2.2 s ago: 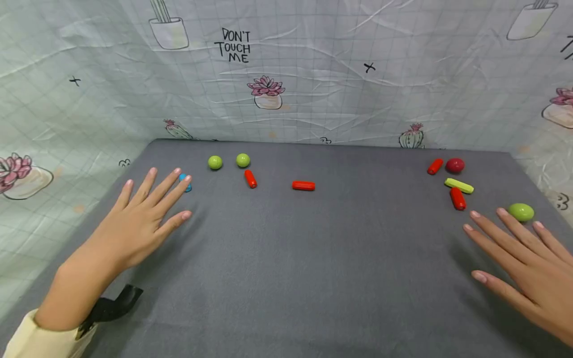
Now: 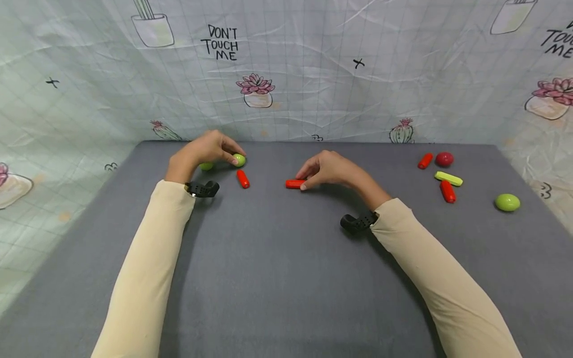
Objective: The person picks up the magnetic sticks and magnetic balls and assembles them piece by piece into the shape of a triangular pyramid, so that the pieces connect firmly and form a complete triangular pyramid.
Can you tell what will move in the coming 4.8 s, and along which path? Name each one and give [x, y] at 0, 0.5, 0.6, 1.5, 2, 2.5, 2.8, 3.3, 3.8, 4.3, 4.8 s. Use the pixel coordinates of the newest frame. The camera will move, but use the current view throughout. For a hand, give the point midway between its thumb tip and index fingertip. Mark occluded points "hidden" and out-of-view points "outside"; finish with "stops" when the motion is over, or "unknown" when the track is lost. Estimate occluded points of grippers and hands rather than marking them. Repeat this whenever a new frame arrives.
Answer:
green magnetic ball: [239, 160] [239, 159] [241, 157] [282, 164] [286, 167] [289, 171] [296, 180] [299, 183] stops
red magnetic stick: [296, 184] [297, 185] [297, 185] [303, 170] [303, 169] [306, 173] [313, 180] [314, 183] [314, 184] [319, 188] [319, 190]
left hand: [239, 159] [240, 158] [242, 157] [284, 165] [288, 169] [291, 173] [299, 180] [300, 183] [300, 182] [302, 186] [302, 187]
right hand: [298, 186] [298, 185] [298, 184] [306, 170] [306, 170] [309, 173] [315, 181] [316, 184] [316, 183] [328, 174] [410, 166]

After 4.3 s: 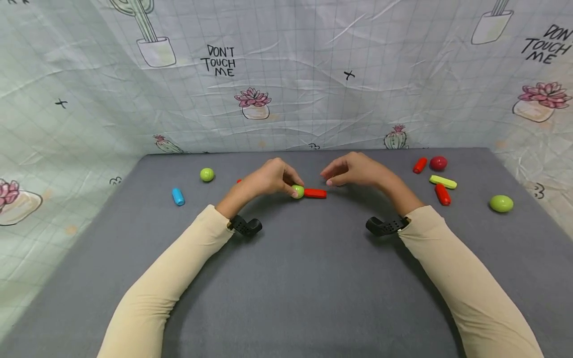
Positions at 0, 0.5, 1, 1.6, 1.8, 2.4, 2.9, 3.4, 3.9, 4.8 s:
green magnetic ball: [297, 192] [298, 193] [299, 191] [301, 187] [304, 185] [313, 182] [320, 183] stops
red magnetic stick: [442, 195] [442, 195] [442, 195] [442, 192] [439, 191] [434, 191] [434, 192] [434, 191] [416, 188] [377, 187]
left hand: [299, 192] [300, 193] [301, 192] [302, 188] [305, 185] [313, 181] [320, 180] stops
right hand: [325, 180] [403, 170] [437, 186] [440, 195] [441, 193] [438, 193] [437, 192] [437, 192] [417, 190] [378, 189]

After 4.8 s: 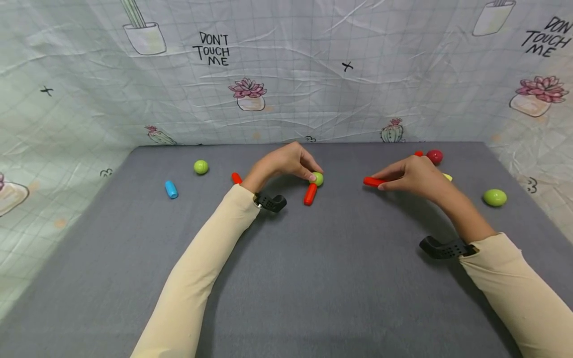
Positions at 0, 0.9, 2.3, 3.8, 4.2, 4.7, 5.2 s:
red magnetic stick: [311, 194] [310, 195] [310, 195] [311, 195] [312, 195] [318, 196] [332, 194]
red magnetic stick: [374, 182] [355, 182] [342, 183] [334, 183] [334, 182] [333, 179] [325, 168]
right hand: [375, 184] [356, 183] [342, 184] [334, 182] [335, 183] [333, 180] [328, 182]

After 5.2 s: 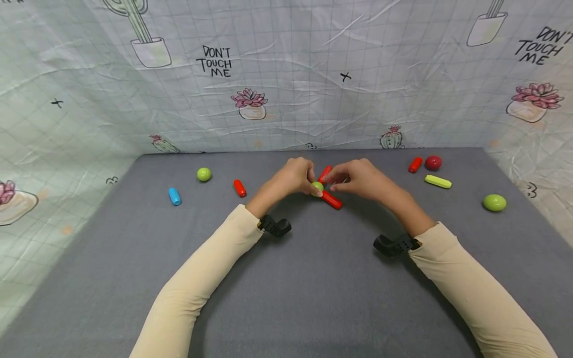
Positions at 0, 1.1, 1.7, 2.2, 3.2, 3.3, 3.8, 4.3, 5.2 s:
green magnetic ball: [317, 188] [324, 198] [328, 192] [324, 188] stops
red magnetic stick: [332, 200] [322, 180] [312, 184] [311, 183] [313, 177] stops
red magnetic stick: [325, 174] [305, 200] [319, 203] [316, 202] [311, 193] stops
green magnetic ball: [204, 174] [204, 174] [204, 174] [212, 175] [279, 190] [282, 193] [289, 199] [293, 200] [295, 199]
left hand: [315, 190] [235, 159] [198, 168] [211, 171] [280, 192] [283, 195] [290, 200] [294, 201] [296, 201]
right hand: [327, 188] [317, 201] [325, 196] [320, 191] [319, 185] stops

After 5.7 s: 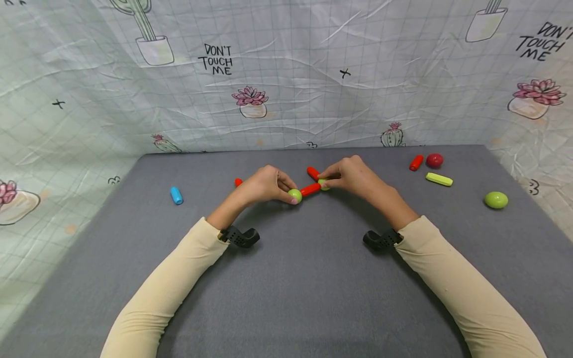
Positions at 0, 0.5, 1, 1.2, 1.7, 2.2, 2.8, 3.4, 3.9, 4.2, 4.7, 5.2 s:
green magnetic ball: [324, 184] [323, 184] [324, 185] [320, 189] [315, 199] stops
red magnetic stick: [313, 173] [316, 172] [320, 171] [323, 173] hidden hidden [330, 189] stops
red magnetic stick: [311, 190] [307, 185] [309, 177] [309, 178] [315, 184] stops
green magnetic ball: [295, 196] [290, 186] [297, 169] [300, 167] [315, 172] stops
left hand: [296, 198] [290, 185] [298, 166] [302, 164] [316, 169] stops
right hand: [319, 183] [318, 182] [317, 183] [316, 188] [312, 201] [312, 201] [316, 197] [394, 171] [441, 175] [440, 181] stops

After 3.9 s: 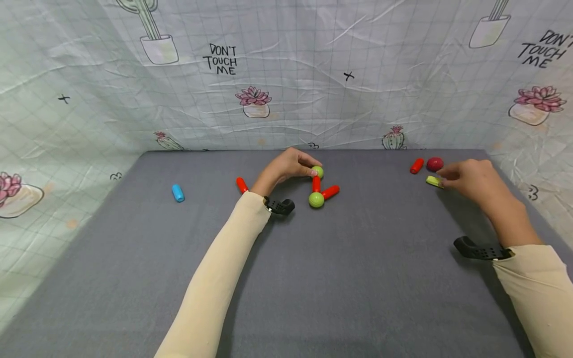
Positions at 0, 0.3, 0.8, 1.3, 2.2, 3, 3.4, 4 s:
yellow-green magnetic stick: [436, 182] [437, 183] [436, 182] [435, 183] [409, 177] [355, 173] [341, 175] [333, 175]
right hand: [441, 179] [440, 184] [440, 184] [439, 183] [413, 179] [356, 174] [343, 175] [333, 176]

